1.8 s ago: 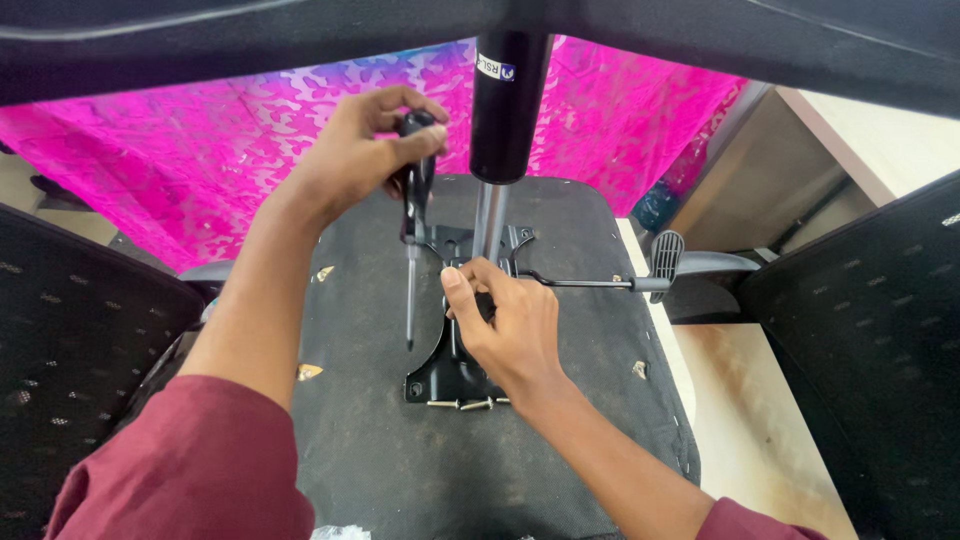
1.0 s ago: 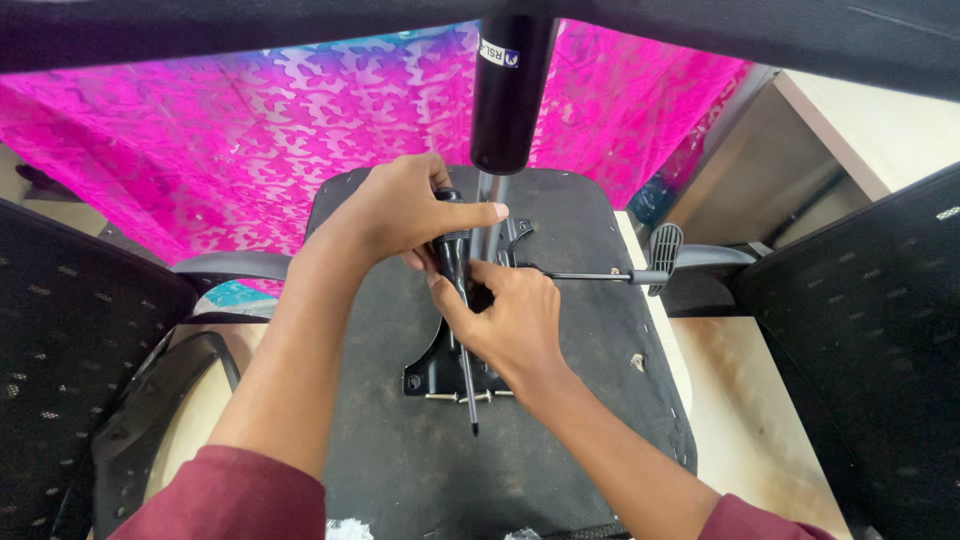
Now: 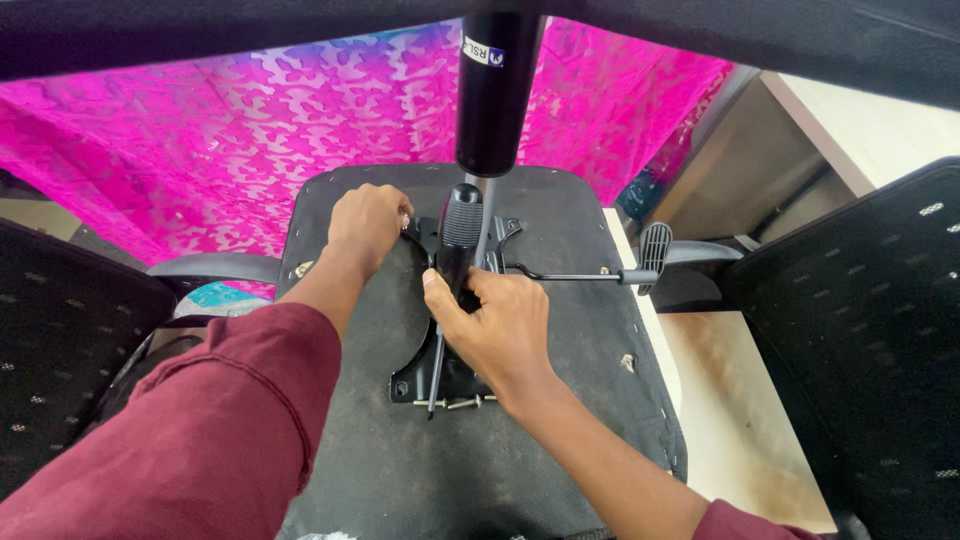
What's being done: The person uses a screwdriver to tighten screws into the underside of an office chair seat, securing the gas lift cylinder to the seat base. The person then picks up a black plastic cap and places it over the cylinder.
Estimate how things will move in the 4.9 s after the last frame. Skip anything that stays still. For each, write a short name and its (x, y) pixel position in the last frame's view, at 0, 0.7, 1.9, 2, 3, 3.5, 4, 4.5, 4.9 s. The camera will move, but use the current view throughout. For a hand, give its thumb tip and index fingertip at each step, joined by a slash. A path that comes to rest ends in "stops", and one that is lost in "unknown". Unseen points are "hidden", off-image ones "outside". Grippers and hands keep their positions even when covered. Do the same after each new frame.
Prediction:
black-handled screwdriver: (451, 273) (449, 273) (519, 258) (558, 264) (786, 401) (767, 400) (760, 418) stops
silver screw: (405, 220) hidden (431, 378) (432, 395) (460, 414) stops
left hand: (403, 217)/(407, 212) (412, 212)/(392, 221) (437, 382)/(423, 371) (444, 397)/(425, 390) (653, 460)/(646, 437) (675, 486)/(669, 468) stops
right hand: (429, 276)/(450, 300) (426, 275)/(445, 296) (517, 236)/(475, 274) (573, 240)/(520, 273) (755, 389)/(765, 388) (735, 393)/(747, 383) (781, 375)/(806, 353) (800, 372)/(814, 350) (784, 376)/(803, 352)

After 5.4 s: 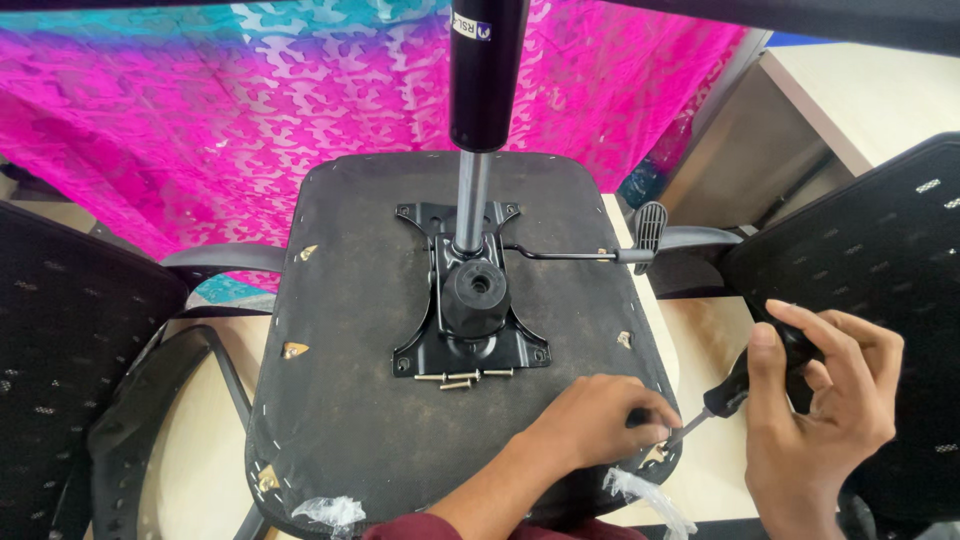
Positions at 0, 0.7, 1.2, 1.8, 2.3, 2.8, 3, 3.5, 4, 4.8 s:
black-handled screwdriver: (739, 384) (734, 373) (729, 368) (725, 364) (742, 367) (753, 367) (748, 370) (750, 366) (758, 369) (757, 362)
left hand: (666, 436)/(676, 424) (748, 402)/(726, 353) (733, 396)/(732, 333) (746, 400)/(730, 333) (755, 403)/(744, 329) (767, 403)/(762, 336) (762, 404)/(746, 337) (770, 403)/(751, 329) (772, 402)/(766, 322) (778, 396)/(766, 330)
right hand: (767, 336)/(782, 316) (784, 337)/(766, 304) (766, 319)/(749, 290) (747, 326)/(758, 310) (787, 331)/(799, 298) (807, 339)/(808, 297) (771, 331)/(794, 303) (779, 327)/(805, 293) (794, 341)/(815, 300) (795, 339)/(815, 298)

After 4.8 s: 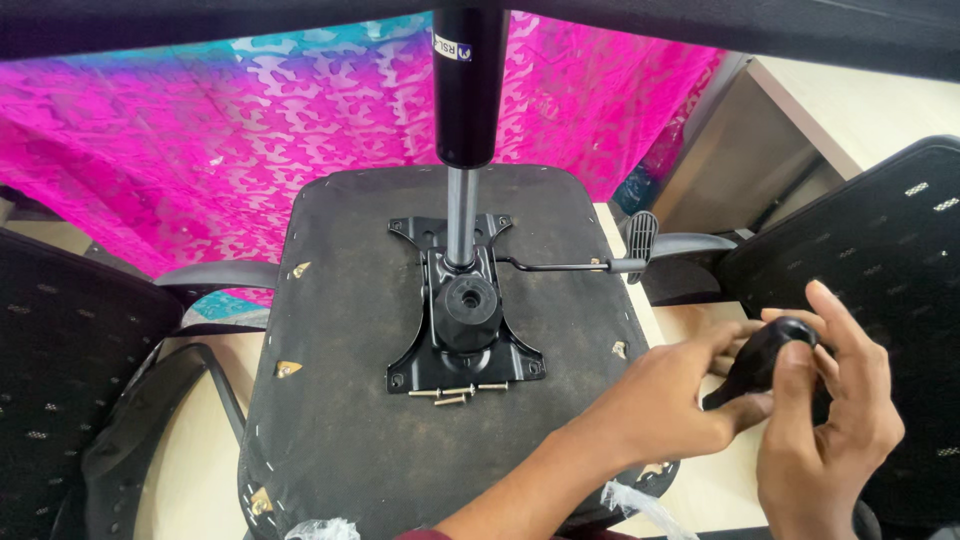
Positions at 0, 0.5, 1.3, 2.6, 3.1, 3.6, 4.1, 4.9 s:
right hand: (785, 349)/(804, 308) (792, 340)/(790, 299) (793, 339)/(796, 297) (767, 347)/(797, 316) (783, 333)/(806, 296) (799, 348)/(823, 302) (800, 339)/(803, 307) (794, 333)/(808, 299)

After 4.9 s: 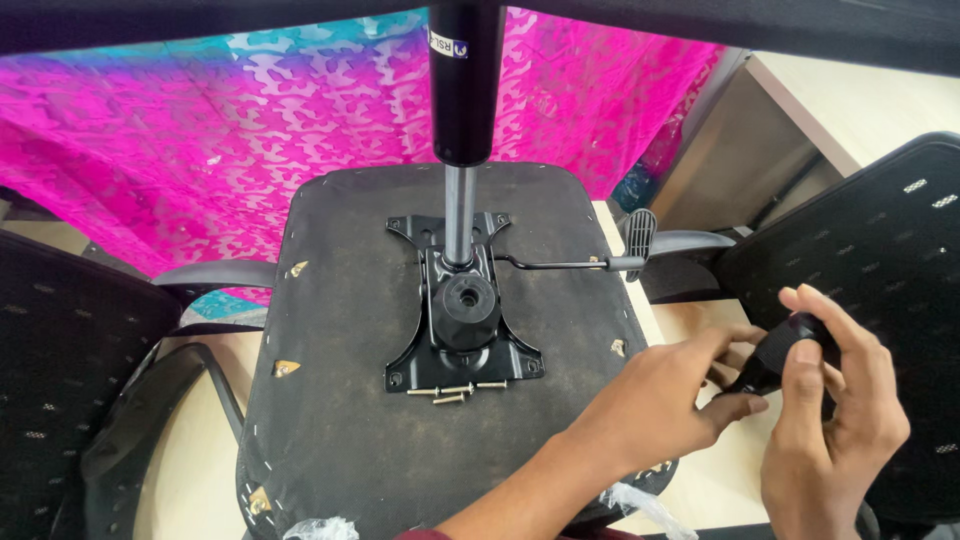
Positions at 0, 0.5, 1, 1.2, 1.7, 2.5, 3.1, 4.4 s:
right hand: (793, 330)/(807, 295) (774, 337)/(807, 308) (791, 326)/(821, 289) (798, 331)/(808, 301) (777, 336)/(809, 306) (776, 335)/(802, 303) (789, 334)/(811, 288) (809, 342)/(813, 302)

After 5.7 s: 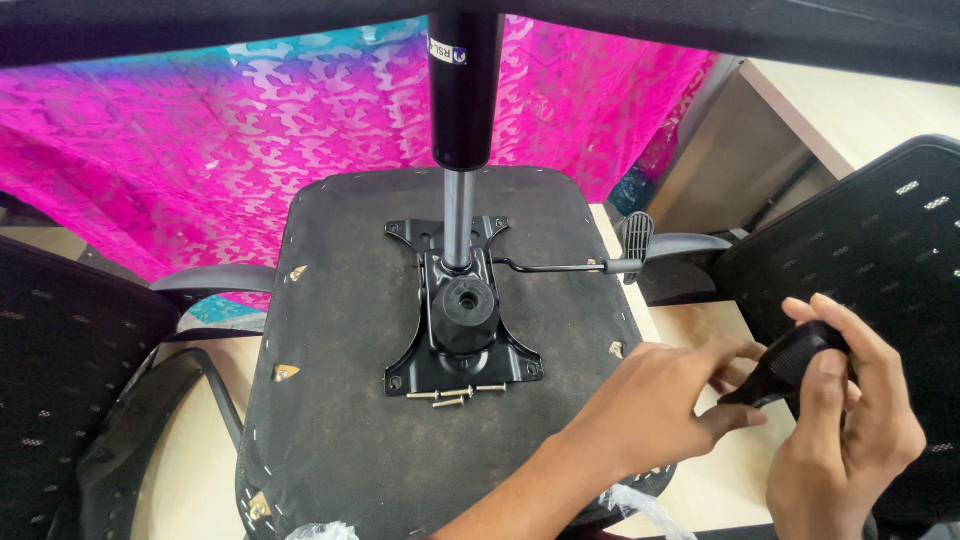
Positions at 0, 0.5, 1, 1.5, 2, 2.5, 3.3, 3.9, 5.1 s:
left hand: (769, 425)/(759, 352) (771, 424)/(743, 360) (767, 415)/(743, 349) (760, 419)/(742, 349) (766, 418)/(752, 355) (776, 414)/(740, 365) (772, 424)/(746, 367) (770, 426)/(743, 369) (769, 421)/(732, 369)
right hand: (829, 335)/(831, 290) (801, 337)/(820, 306) (773, 329)/(806, 296) (811, 341)/(836, 290) (817, 348)/(818, 298) (800, 333)/(818, 300) (813, 338)/(830, 294) (790, 336)/(827, 298) (786, 332)/(827, 290)

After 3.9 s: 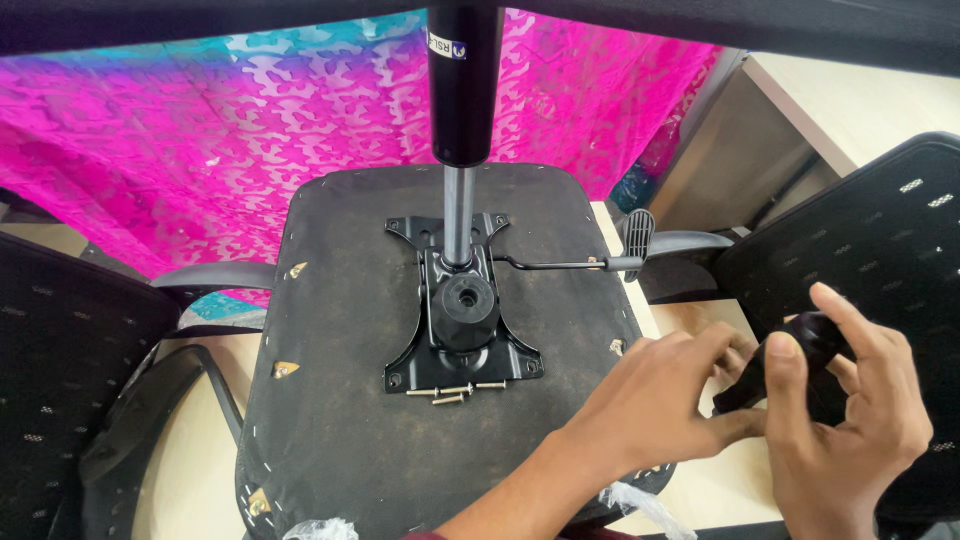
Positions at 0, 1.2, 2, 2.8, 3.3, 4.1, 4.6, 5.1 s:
black-handled screwdriver: (754, 376) (752, 373) (755, 372) (753, 382) (760, 384) (761, 390) (764, 388) (756, 326)
silver screw: hidden hidden hidden hidden hidden hidden (671, 455) (596, 414)
left hand: (769, 424)/(742, 367) (769, 419)/(732, 367) (766, 416)/(734, 367) (765, 424)/(723, 389) (772, 426)/(732, 388) (717, 489)/(705, 409) (672, 469)/(671, 452) (599, 431)/(589, 419)
right hand: (790, 334)/(826, 296) (786, 329)/(827, 287) (790, 333)/(831, 294) (791, 341)/(827, 310) (800, 336)/(834, 303) (802, 345)/(835, 312) (820, 341)/(850, 311) (799, 302)/(843, 282)

